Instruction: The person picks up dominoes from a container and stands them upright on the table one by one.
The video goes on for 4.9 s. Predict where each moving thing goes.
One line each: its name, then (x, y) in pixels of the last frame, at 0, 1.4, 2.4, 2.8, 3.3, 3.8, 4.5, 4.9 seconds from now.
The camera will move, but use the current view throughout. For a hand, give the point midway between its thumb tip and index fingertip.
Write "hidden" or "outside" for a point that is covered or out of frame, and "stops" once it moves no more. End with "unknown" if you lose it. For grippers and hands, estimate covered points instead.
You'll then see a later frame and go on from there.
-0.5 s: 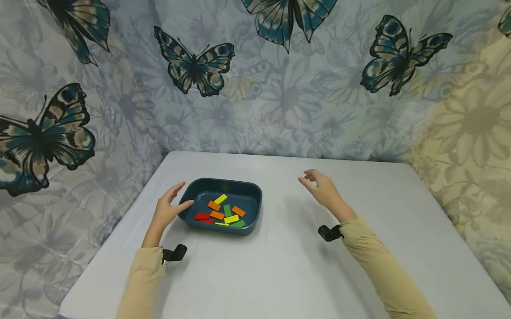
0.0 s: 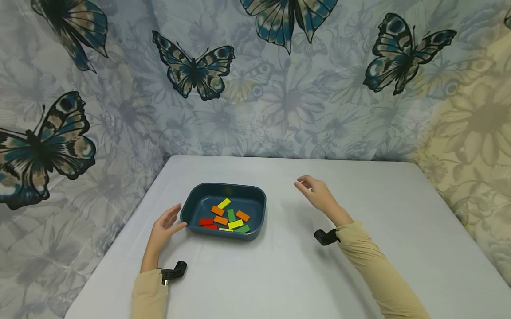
orange domino: (243, 215) (243, 215) (240, 215) (238, 213) (239, 210) (239, 198) (254, 189) (270, 188)
right hand: (302, 182) (245, 201) (245, 212) (244, 214) (244, 210) (244, 200) (261, 187) (276, 187)

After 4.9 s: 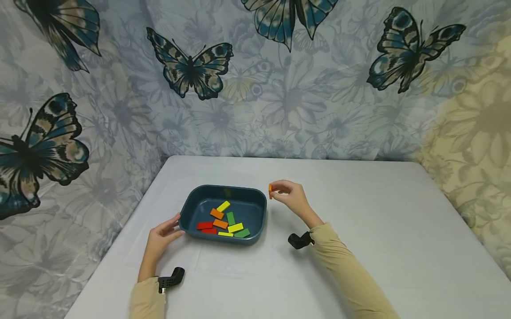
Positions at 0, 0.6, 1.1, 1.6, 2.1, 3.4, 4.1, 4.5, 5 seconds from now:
orange domino: (271, 191) (282, 203) (283, 207) stops
right hand: (277, 190) (290, 201) (292, 206) (291, 207) (290, 206) (291, 204) (278, 188) (264, 188) (246, 199)

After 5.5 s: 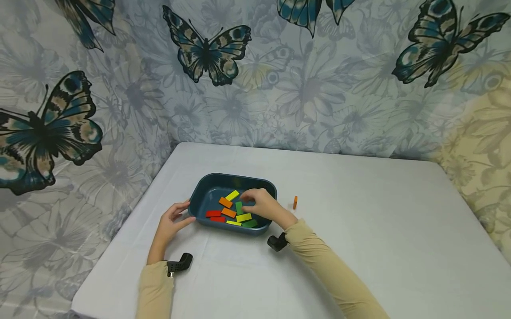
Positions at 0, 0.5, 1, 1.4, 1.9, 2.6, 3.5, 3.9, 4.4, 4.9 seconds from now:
yellow domino: (244, 217) (244, 217) (242, 218) (242, 219) (243, 219) (241, 215) (243, 198) (256, 191) (275, 186) (295, 187)
right hand: (247, 205) (245, 218) (249, 222) (249, 222) (250, 221) (246, 219) (248, 199) (262, 192) (282, 186) (301, 187)

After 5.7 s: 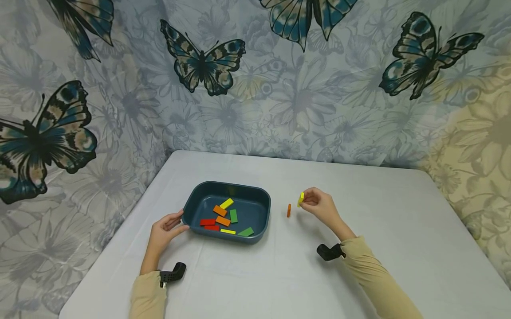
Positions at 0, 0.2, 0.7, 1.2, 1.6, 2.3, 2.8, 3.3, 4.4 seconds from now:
yellow domino: (301, 199) (302, 203) (302, 210) stops
right hand: (308, 201) (309, 205) (310, 211) (309, 213) (309, 213) (309, 214) (309, 213) (307, 198) (248, 194)

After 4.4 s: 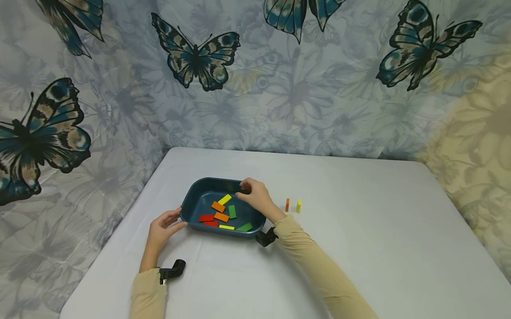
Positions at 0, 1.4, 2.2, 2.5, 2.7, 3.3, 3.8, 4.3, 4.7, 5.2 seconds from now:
green domino: (244, 228) (244, 228) (241, 228) (238, 225) (236, 219) (258, 199) (305, 190) (312, 200) (313, 205) (312, 207)
right hand: (246, 189) (237, 196) (247, 229) (243, 227) (239, 222) (264, 201) (310, 191) (319, 199) (321, 204) (319, 205)

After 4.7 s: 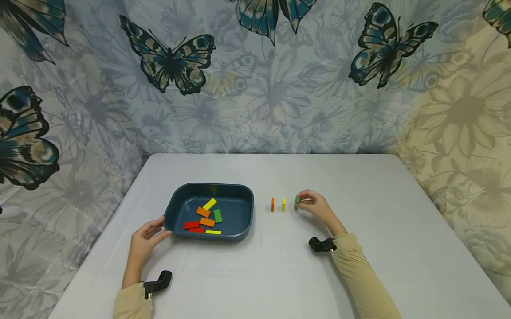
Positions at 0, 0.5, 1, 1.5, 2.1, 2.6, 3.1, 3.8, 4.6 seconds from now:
right hand: (304, 201) (302, 202) (302, 203) (302, 204) (302, 204) (304, 198) (289, 174) (221, 190) (193, 226)

